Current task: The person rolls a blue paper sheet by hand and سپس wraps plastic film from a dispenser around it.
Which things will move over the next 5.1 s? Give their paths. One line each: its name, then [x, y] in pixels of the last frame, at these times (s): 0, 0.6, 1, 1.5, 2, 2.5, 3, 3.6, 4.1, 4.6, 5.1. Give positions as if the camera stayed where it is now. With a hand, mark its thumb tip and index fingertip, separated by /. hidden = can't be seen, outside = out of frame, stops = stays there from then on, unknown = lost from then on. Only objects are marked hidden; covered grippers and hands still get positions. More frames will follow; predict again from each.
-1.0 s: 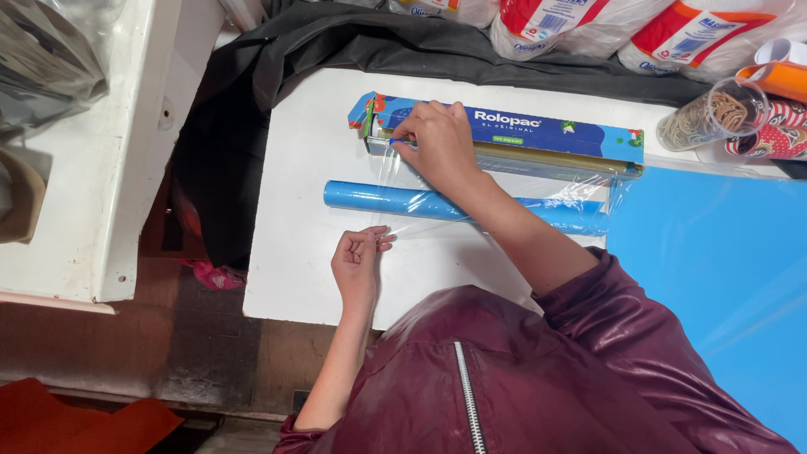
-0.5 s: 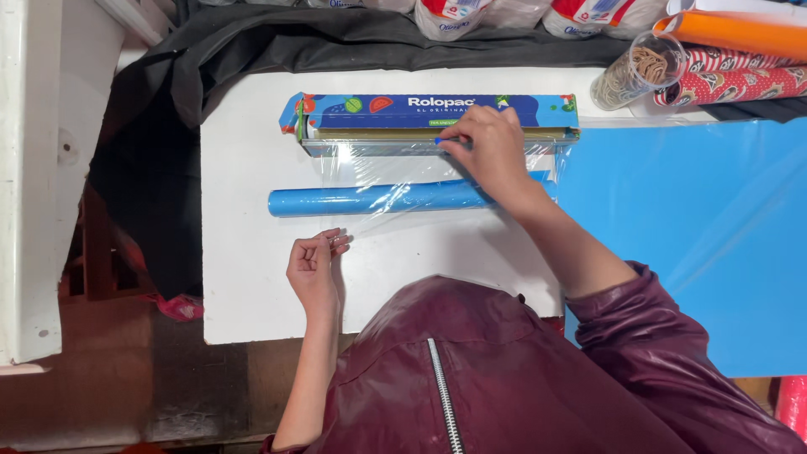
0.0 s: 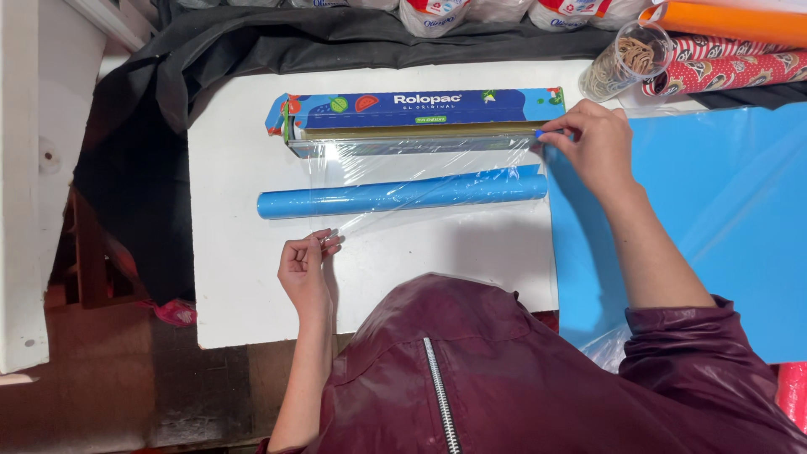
rolled blue paper sheet: [402, 195] [402, 195] [402, 195] [402, 195] [402, 195] [407, 191] [407, 207] [384, 235] [397, 207] [395, 196] [395, 207]
clear plastic film sheet: [426, 179] [427, 180] [430, 184] [434, 189] [433, 182] [445, 179] [442, 189] [431, 229] [419, 219] [434, 206] [403, 217]
small blue slide cutter: [538, 134] [559, 133] stops
left hand: [316, 238]/[321, 245] [315, 238]/[320, 244] [316, 237]/[322, 245] [323, 239]/[325, 243] [319, 230]/[319, 227] [390, 203]/[399, 182] [394, 214]/[406, 199] [385, 255]/[388, 220] [371, 214]/[380, 200] [413, 211]/[431, 185] [481, 209]/[489, 206]
right hand: [543, 137]/[546, 129] [537, 171]/[545, 163] [532, 208]/[536, 185] [537, 206]/[542, 204] [538, 200]/[545, 202] [555, 188]/[569, 184] [468, 208]/[472, 185] [504, 247]/[493, 184] [516, 209]/[514, 211] [515, 217]/[512, 223] [523, 217]/[512, 227]

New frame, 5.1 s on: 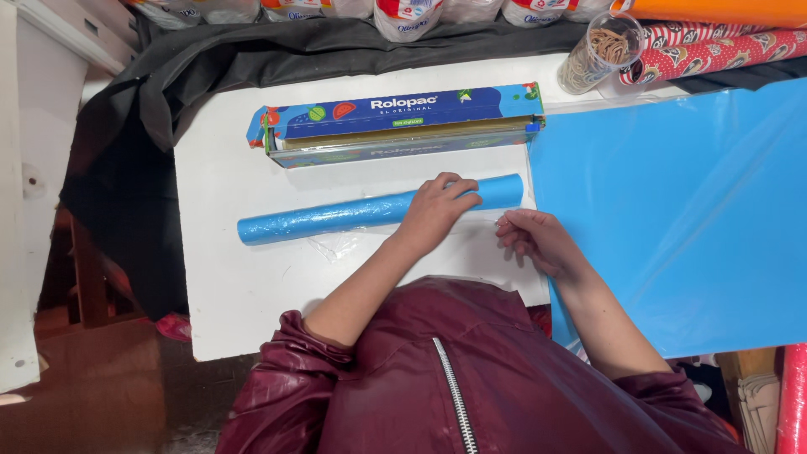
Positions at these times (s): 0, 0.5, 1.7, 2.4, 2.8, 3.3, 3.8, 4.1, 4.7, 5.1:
left hand: [466, 207]/[474, 204] [474, 212]/[465, 210] [476, 201]/[463, 205] [474, 200]/[466, 200] [471, 188]/[461, 191] [424, 243]/[409, 218] [383, 225]/[378, 226] [369, 213]/[367, 215] [355, 246]/[349, 244] [326, 244]/[325, 241]
right hand: [510, 213]/[500, 223] [512, 199]/[498, 204] [489, 204]/[492, 192] [493, 190]/[496, 184] [466, 207]/[470, 183] [466, 192]/[468, 188] stops

